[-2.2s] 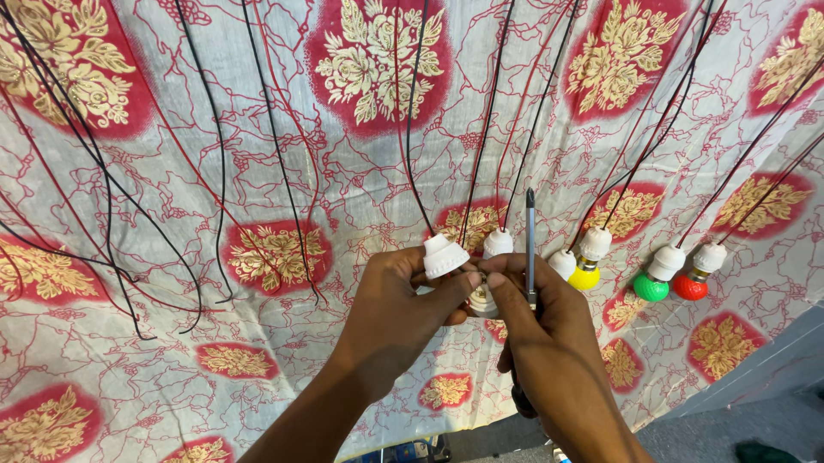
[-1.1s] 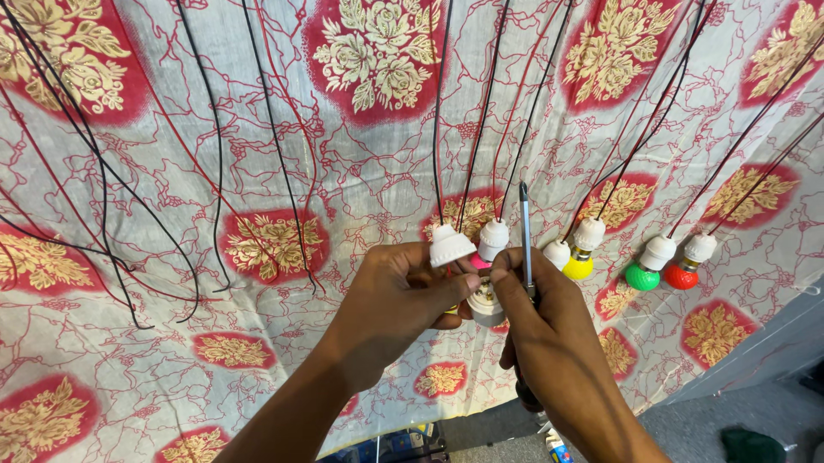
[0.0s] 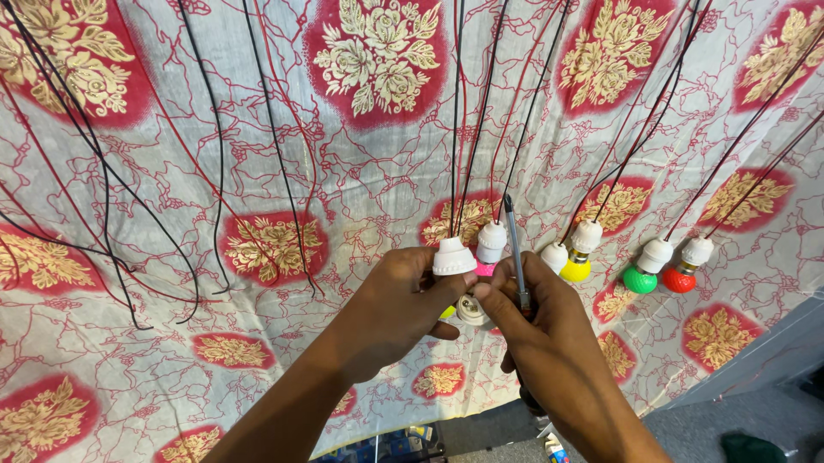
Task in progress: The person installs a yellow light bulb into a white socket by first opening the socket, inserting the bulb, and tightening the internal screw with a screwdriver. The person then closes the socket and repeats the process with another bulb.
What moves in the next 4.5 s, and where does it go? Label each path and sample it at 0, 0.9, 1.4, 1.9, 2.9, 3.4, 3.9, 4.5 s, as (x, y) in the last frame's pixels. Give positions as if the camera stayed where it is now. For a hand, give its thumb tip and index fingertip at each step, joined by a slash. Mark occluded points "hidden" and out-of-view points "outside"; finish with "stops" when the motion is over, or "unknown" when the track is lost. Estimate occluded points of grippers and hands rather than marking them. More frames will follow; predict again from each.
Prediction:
red and black screwdriver: (525, 306) (547, 310) stops
white socket cap: (453, 257) (454, 264) (449, 260) (450, 260) (451, 253) (451, 252) (448, 244) (451, 237)
left hand: (472, 278)/(478, 278) (469, 290)/(482, 277) (469, 279)/(473, 272) (469, 275)/(478, 279) (464, 276)/(472, 276) (455, 285)/(461, 283) (451, 281)/(451, 277) (454, 282)/(450, 277)
right hand: (476, 285)/(485, 290) (495, 286)/(488, 292) (500, 281)/(489, 287) (491, 285)/(482, 295) (499, 285)/(486, 288) (503, 277)/(491, 282) (487, 295)/(487, 280) (485, 295)/(486, 281)

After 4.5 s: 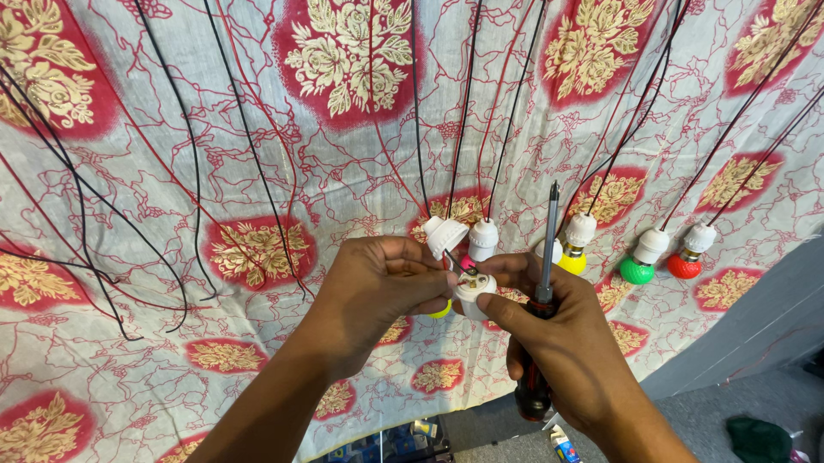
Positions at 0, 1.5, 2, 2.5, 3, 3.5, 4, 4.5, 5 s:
red and black screwdriver: (542, 305) (503, 296) (487, 305) (484, 321) (484, 323) (486, 324) (478, 324) (482, 326) (486, 329)
white socket cap: (444, 235) (418, 226) (406, 237) (392, 253) (397, 258) (403, 262) (407, 265) (415, 263) (414, 262)
white socket body with brass insert: (476, 295) (442, 286) (429, 289) (428, 300) stops
left hand: (449, 280)/(445, 276) (420, 271)/(421, 268) (414, 275)/(413, 270) (405, 283)/(415, 271) (404, 283)/(412, 272) (407, 281)/(412, 274) (414, 290)/(415, 251) (412, 289)/(420, 243) (414, 292)/(425, 243)
right hand: (480, 293)/(482, 278) (437, 290)/(448, 268) (420, 292)/(437, 272) (417, 300)/(434, 283) (422, 299)/(432, 286) (424, 303)/(438, 286) (408, 305)/(429, 288) (412, 303)/(428, 290) (414, 310)/(432, 291)

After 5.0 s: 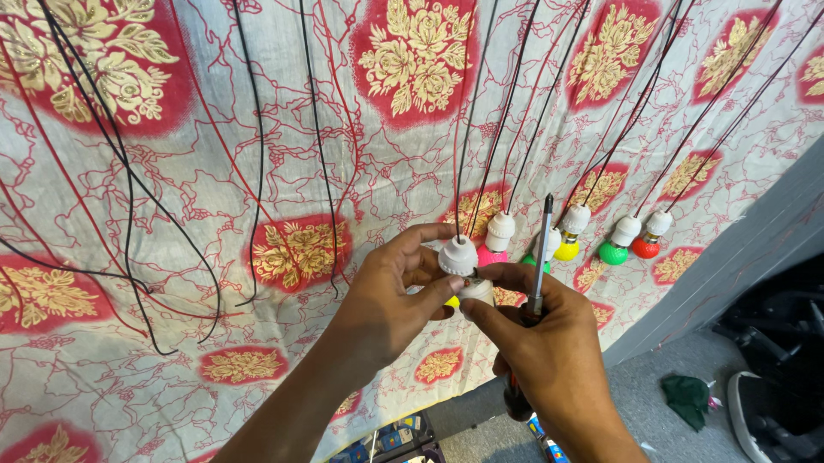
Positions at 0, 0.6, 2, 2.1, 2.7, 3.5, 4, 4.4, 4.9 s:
red and black screwdriver: (533, 311) (533, 313) (523, 305) (529, 302) (530, 301) (544, 300) (550, 293) (557, 293) (569, 289)
white socket cap: (457, 256) (452, 262) (460, 269) (463, 270) (470, 275) (468, 274) (474, 262) (481, 256) (494, 256)
white socket body with brass insert: (475, 296) (474, 294) (478, 306) (481, 306) (485, 305) (490, 296) (495, 277) (501, 277) (520, 269)
left hand: (463, 284)/(462, 238) (460, 278)/(459, 253) (466, 291)/(457, 263) (471, 294)/(462, 266) (478, 299)/(470, 272) (478, 299)/(466, 272) (483, 283)/(471, 259) (487, 273)/(481, 249) (504, 272)/(496, 248)
right hand: (465, 300)/(474, 283) (468, 293)/(476, 280) (490, 276)/(481, 286) (493, 272)/(486, 282) (492, 276)/(490, 277) (503, 278)/(491, 290) (499, 272)/(495, 258) (509, 270)/(505, 258) (514, 280)/(515, 259)

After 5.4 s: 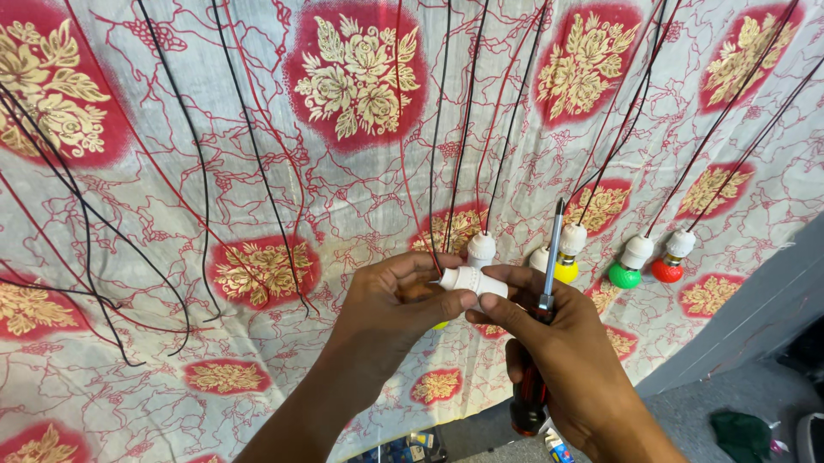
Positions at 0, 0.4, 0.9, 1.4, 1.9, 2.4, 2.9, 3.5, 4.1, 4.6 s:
red and black screwdriver: (543, 314) (544, 319) (540, 326) (538, 330) (533, 326) (531, 324) (528, 332) (534, 330) (533, 329) (538, 322)
white socket body with brass insert: (491, 291) (493, 296) (486, 308) (491, 310) (480, 298) (477, 299) (477, 302) (482, 296) stops
left hand: (467, 300)/(465, 270) (472, 305)/(471, 272) (468, 310)/(473, 270) (472, 313)/(478, 281) (463, 305)/(461, 287) (458, 303)/(461, 282) (463, 302)/(467, 284) (466, 306)/(470, 278) (466, 298)/(474, 275) (452, 283)/(464, 291)
right hand: (483, 298)/(484, 282) (482, 300)/(476, 292) (496, 287)/(488, 300) (505, 277)/(481, 322) (485, 299)/(474, 307) (494, 299)/(479, 319) (496, 287)/(473, 336) (488, 296)/(478, 309) (487, 293)/(479, 315) (474, 305)/(478, 300)

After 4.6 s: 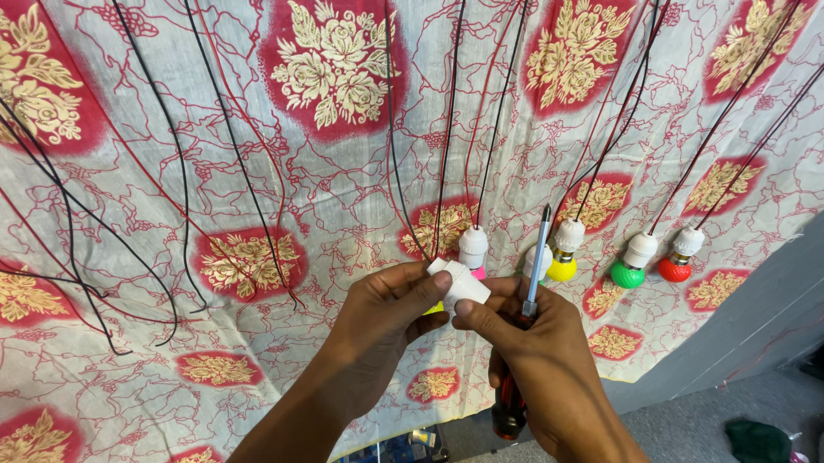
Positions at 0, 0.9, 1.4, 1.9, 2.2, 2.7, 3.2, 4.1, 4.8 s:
red and black screwdriver: (527, 320) (511, 326) (481, 317) (464, 352) (451, 342) (523, 240) (481, 252) (475, 240) (460, 242)
white socket cap: (447, 275) (436, 276) (392, 240) (374, 234) (365, 227) (368, 225) (379, 233) (379, 247) (385, 249)
white socket body with brass insert: (470, 295) (459, 296) (402, 226) (378, 216) (370, 212) (379, 215) (393, 227) (397, 244) (401, 249)
left hand: (440, 280)/(453, 288) (433, 277)/(448, 289) (364, 224)/(403, 229) (341, 220)/(390, 219) (336, 212)/(383, 217) (346, 212)/(381, 215) (358, 222)/(394, 227) (365, 232)/(396, 244) (373, 235)/(391, 244)
right hand: (461, 302)/(468, 298) (455, 299)/(464, 312) (470, 304)/(459, 265) (437, 344)/(455, 323) (469, 425)/(462, 292) (576, 256)/(656, 214) (518, 262)/(592, 230) (503, 248)/(591, 183) (502, 239)/(580, 133)

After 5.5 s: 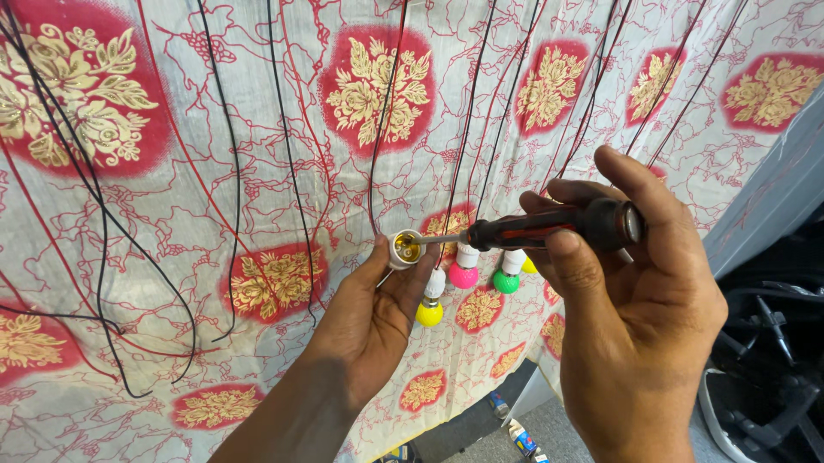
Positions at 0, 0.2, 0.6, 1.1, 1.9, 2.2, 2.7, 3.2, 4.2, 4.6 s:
red and black screwdriver: (510, 233) (508, 234) (510, 231) (516, 229) (517, 233) (520, 237) (527, 235) (550, 231) (548, 235) (550, 229)
white socket cap: (397, 255) (395, 254) (396, 250) (400, 257) (397, 256) (395, 253) (404, 252) (398, 246) (412, 250) (414, 248)
white socket body with brass insert: (408, 247) (407, 247) (408, 243) (412, 253) (412, 255) (409, 252) (418, 253) (410, 242) (425, 247) (427, 247)
left hand: (379, 241)/(402, 247) (379, 242)/(400, 246) (380, 238)/(404, 243) (385, 245)/(411, 254) (387, 245)/(407, 256) (384, 242)/(408, 251) (393, 241)/(411, 253) (387, 232)/(411, 239) (396, 238)/(425, 246) (398, 238)/(428, 245)
right hand: (557, 233)/(602, 157) (555, 235)/(601, 156) (559, 237)/(605, 158) (560, 238)/(630, 158) (569, 233)/(616, 153) (565, 236)/(608, 171) (565, 233)/(616, 178) (608, 222)/(665, 175) (594, 230)/(637, 182) (590, 225)/(632, 174)

